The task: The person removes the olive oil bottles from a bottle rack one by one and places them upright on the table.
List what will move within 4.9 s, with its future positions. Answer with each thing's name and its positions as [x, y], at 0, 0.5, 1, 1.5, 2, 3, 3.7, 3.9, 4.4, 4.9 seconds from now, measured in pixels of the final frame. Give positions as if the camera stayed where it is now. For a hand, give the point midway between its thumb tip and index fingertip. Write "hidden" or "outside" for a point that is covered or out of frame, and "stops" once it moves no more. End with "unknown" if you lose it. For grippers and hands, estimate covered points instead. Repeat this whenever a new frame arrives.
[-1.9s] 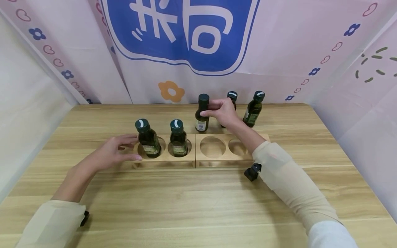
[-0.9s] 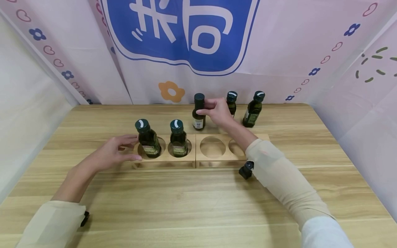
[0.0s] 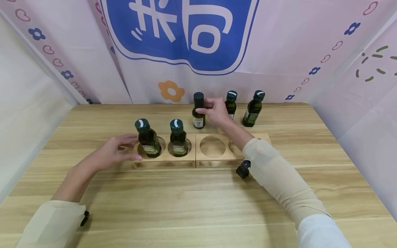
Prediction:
right hand: [190, 106] [191, 105] [195, 102] [202, 106] [197, 116] [177, 136] [172, 135] stops

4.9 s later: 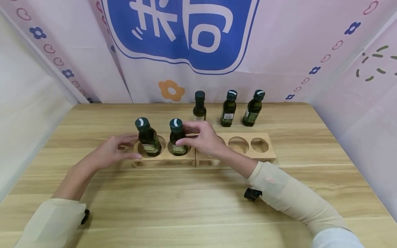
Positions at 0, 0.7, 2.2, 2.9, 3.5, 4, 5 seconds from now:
green olive oil bottle with white-marked cap: [178, 138] [178, 137] [177, 130] [178, 124] [178, 121] [179, 118] [178, 112]
right hand: [171, 134] [171, 133] [170, 122] [171, 117] [171, 114] [171, 111] [170, 105]

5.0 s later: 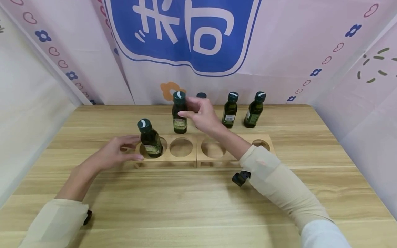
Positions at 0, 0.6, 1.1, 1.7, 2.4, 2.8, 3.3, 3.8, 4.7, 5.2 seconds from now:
right hand: [172, 107] [169, 106] [167, 108] [166, 107] [166, 107] [167, 107] [168, 106] [169, 104] [181, 123] [222, 134]

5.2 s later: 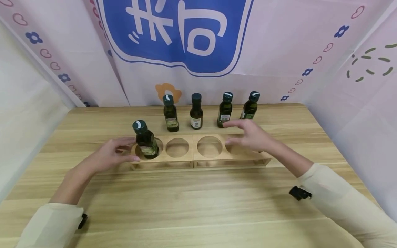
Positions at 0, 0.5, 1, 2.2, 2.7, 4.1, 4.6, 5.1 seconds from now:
left hand: [134, 149] [134, 149] [134, 149] [135, 145] [136, 136] [141, 133] [141, 133] [140, 126]
right hand: [218, 134] [255, 139] [260, 145] stops

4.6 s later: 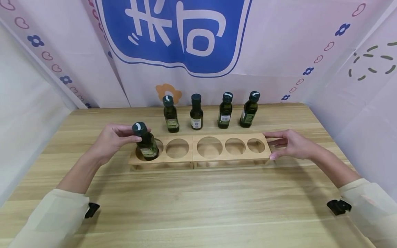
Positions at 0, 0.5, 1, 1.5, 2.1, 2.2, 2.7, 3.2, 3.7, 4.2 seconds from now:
green olive oil bottle with white-marked cap: [146, 143] [144, 137] [142, 126] [141, 117] [143, 115] [142, 115] [143, 117] stops
left hand: [141, 133] [140, 127] [135, 115] [136, 106] [136, 103] [136, 104] [136, 107] [134, 109] stops

